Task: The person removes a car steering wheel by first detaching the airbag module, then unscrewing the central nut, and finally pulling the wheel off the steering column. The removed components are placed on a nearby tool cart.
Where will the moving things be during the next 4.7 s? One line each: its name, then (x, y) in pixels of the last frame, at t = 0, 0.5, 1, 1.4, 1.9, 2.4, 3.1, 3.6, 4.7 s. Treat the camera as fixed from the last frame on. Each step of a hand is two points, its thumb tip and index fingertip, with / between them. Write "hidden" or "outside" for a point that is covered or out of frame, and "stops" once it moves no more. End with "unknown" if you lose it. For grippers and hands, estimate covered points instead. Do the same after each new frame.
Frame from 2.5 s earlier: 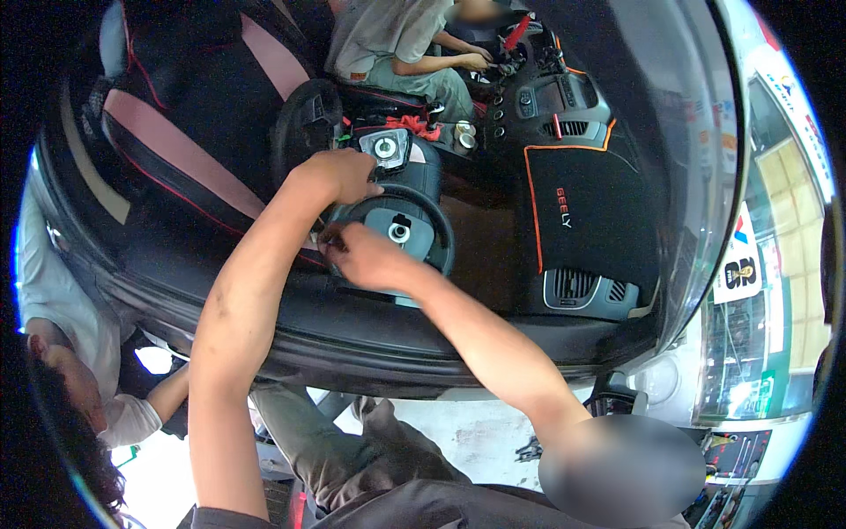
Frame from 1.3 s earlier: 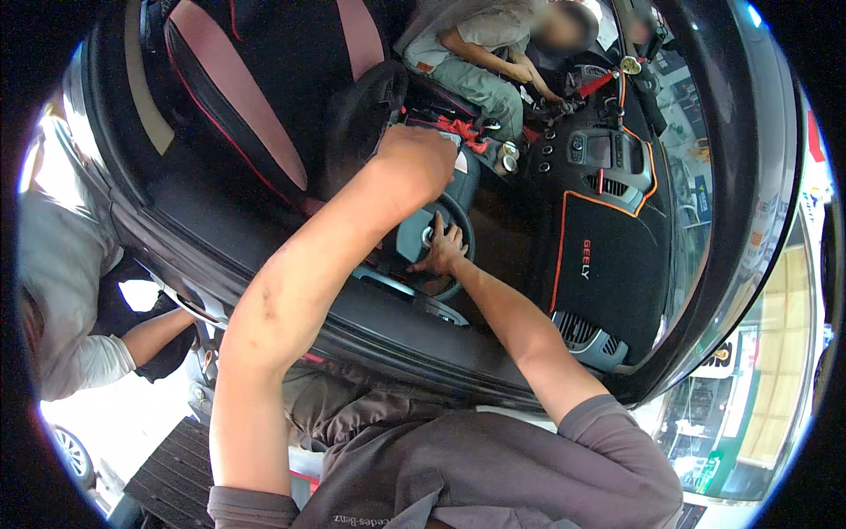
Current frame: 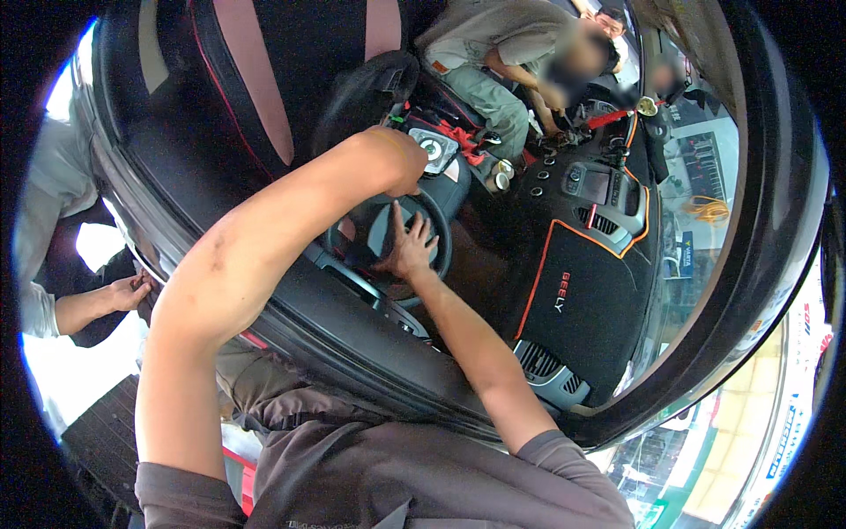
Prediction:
black steering wheel with silver trim and buttons: (366, 103) (366, 103) (366, 103) (366, 103) (366, 103) (366, 103) (366, 103) (370, 120) (375, 110)
left hand: (411, 196)/(400, 173) (411, 191)/(397, 169) (413, 193)/(398, 171) (411, 198)/(395, 178) (406, 184)/(393, 163) (411, 223)/(398, 201) (409, 247)/(401, 227) (411, 99)/(388, 89) (378, 89)/(370, 85)

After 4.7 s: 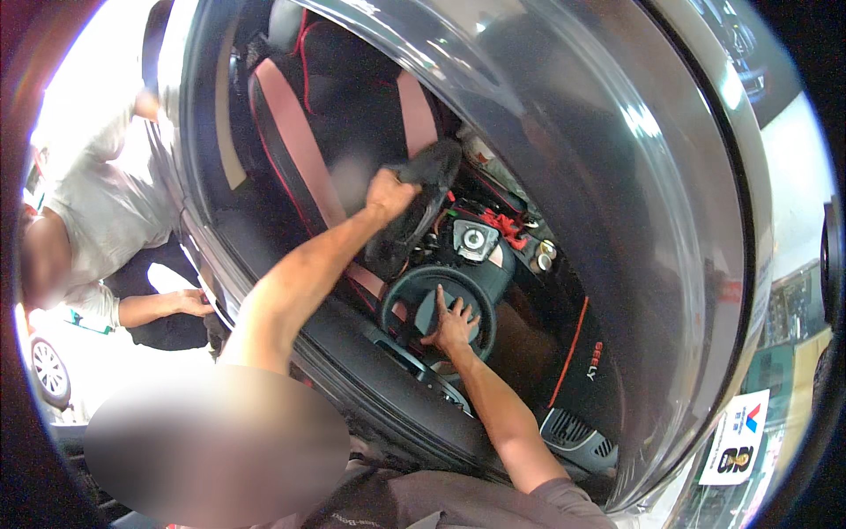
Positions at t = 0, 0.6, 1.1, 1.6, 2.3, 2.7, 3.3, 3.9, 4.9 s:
black steering wheel with silver trim and buttons: (415, 208) (419, 201) (454, 222) (452, 242) (451, 261) (447, 261) (453, 246) (450, 239) (441, 254)
left hand: (417, 188)/(411, 184) (393, 177)/(383, 180) (394, 178)/(382, 185) (404, 168)/(393, 188) (406, 180)/(417, 175) (406, 176)/(422, 155) (400, 149)/(406, 159) (399, 143)/(398, 154) (387, 125)/(402, 168)
right hand: (425, 344)/(443, 286) (447, 298)/(470, 277) (536, 268)/(509, 277) (556, 284)/(542, 298) (542, 307)/(531, 307) (542, 303)/(529, 302) (568, 296)/(561, 288) (566, 296)/(558, 290) (528, 296)/(500, 303)

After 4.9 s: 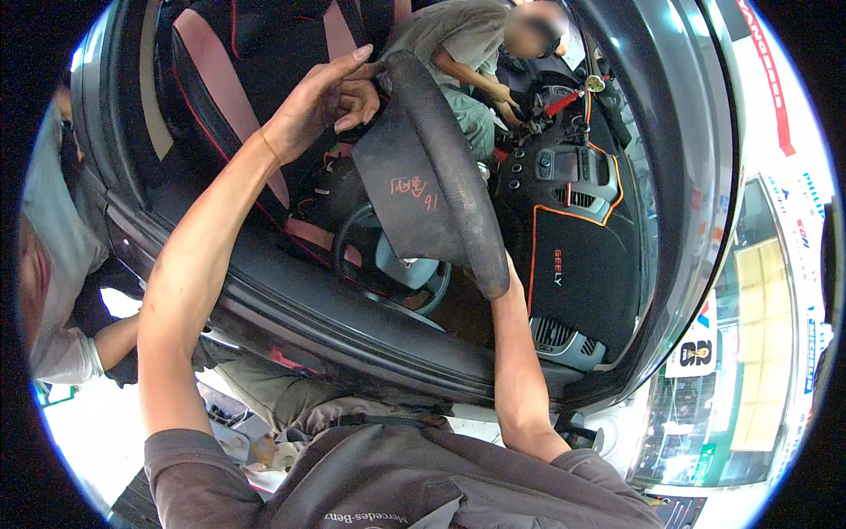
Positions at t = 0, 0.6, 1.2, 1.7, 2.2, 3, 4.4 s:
black steering wheel with silver trim and buttons: (426, 179) (421, 176) (420, 167) (410, 179) (446, 192) (419, 171) (450, 145)
left hand: (364, 46)/(374, 94) (357, 45)/(378, 88) (395, 113)/(407, 92) (388, 76)/(406, 90) (389, 84)/(381, 129) (351, 78)/(353, 92) (360, 79)/(353, 76)
right hand: (491, 217)/(464, 227) (476, 219)/(454, 219) (467, 219)/(465, 217) (463, 217)/(445, 222) (467, 246)/(458, 244) (496, 212)/(507, 203) (527, 211)/(546, 206)

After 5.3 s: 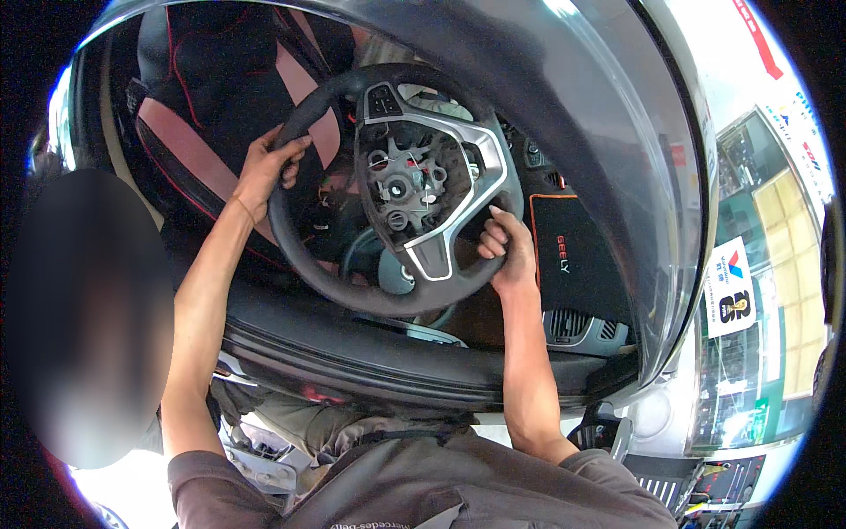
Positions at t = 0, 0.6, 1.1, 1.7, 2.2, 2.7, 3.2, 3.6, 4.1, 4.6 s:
black steering wheel with silver trim and buttons: (399, 188) (418, 183) (409, 179) (407, 182) (406, 183) (403, 184) (402, 184) (391, 193) (320, 141) (301, 150)
left hand: (311, 143)/(305, 139) (332, 163)/(310, 144) (339, 165)/(292, 128) (339, 171)/(287, 118) (333, 163)/(292, 111) (327, 160)/(294, 110) (318, 151)/(297, 104) (307, 130)/(320, 132) (285, 123)/(282, 111) (292, 127)/(288, 108)
right hand: (499, 210)/(495, 212) (496, 218)/(499, 216) (485, 219)/(490, 213) (487, 221)/(489, 214) (492, 220)/(491, 221) (492, 218)/(491, 221) (495, 218)/(494, 221) (496, 213)/(495, 223) (407, 294)/(425, 232) (406, 304)/(387, 245)

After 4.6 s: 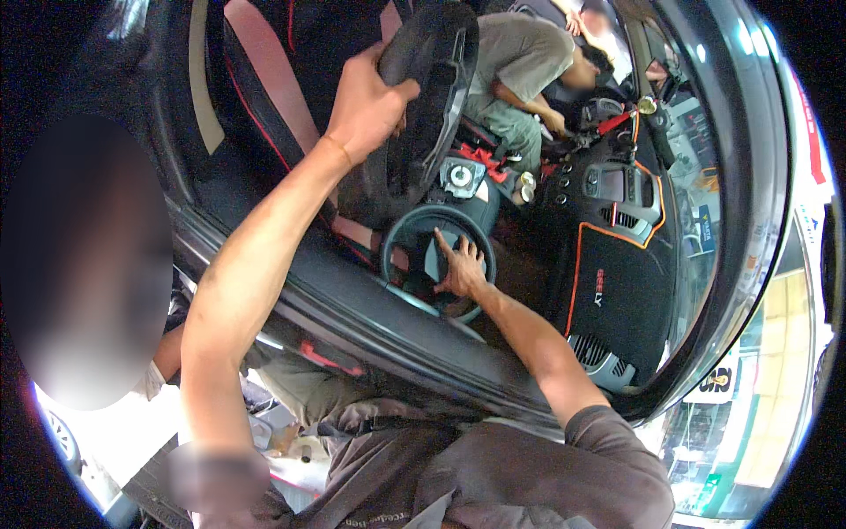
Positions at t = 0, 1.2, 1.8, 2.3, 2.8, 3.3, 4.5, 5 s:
black steering wheel with silver trim and buttons: (418, 112) (416, 121) (410, 128) (407, 134) (404, 134) (406, 129) (423, 123) (467, 142)
plain dark steering wheel with gray spokes: (439, 261) (553, 253) (539, 249) (539, 247) (556, 238) (521, 242) (441, 249) (481, 275)
left hand: (418, 84)/(416, 63) (407, 93)/(406, 75) (402, 97)/(402, 78) (401, 98)/(397, 81) (402, 94)/(396, 77) (405, 90)/(404, 81) (416, 93)/(412, 77) (441, 107)/(452, 83)
right hand: (438, 292)/(438, 230) (586, 254)/(561, 241) (575, 254)/(549, 239) (578, 257)/(550, 240) (582, 256)/(553, 238) (547, 232)/(551, 240) (422, 234)/(459, 215) (531, 198)/(505, 201)

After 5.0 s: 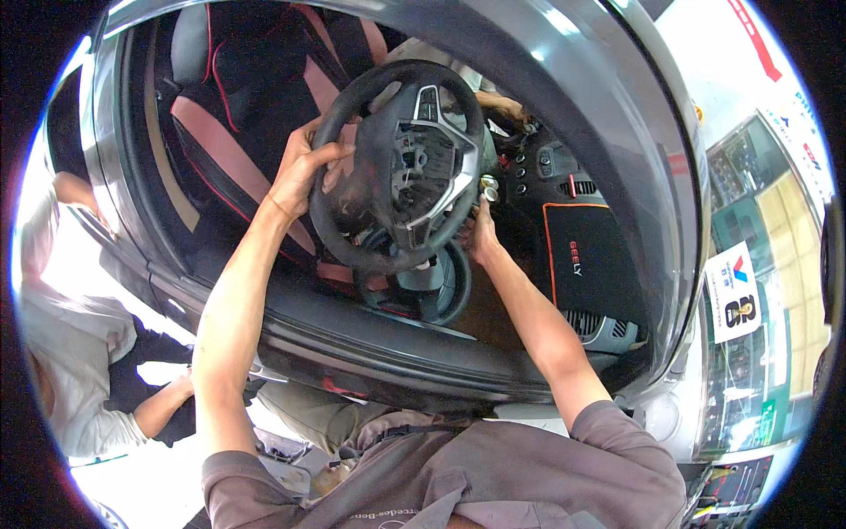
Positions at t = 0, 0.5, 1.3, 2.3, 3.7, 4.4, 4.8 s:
black steering wheel with silver trim and buttons: (400, 165) (412, 180) (418, 189) (443, 178) (432, 185) (413, 203) (422, 207)
left hand: (351, 146)/(359, 123) (338, 138)/(341, 138) (336, 146)/(326, 116) (340, 155)/(329, 115) (335, 157)/(326, 118) (337, 156)/(335, 142) (347, 153)/(340, 151)
right hand: (483, 196)/(462, 206) (513, 192)/(488, 216) (524, 199)/(505, 227) (542, 199)/(526, 225) (530, 204)/(511, 227) (508, 221)/(490, 232) (510, 230)/(502, 229)

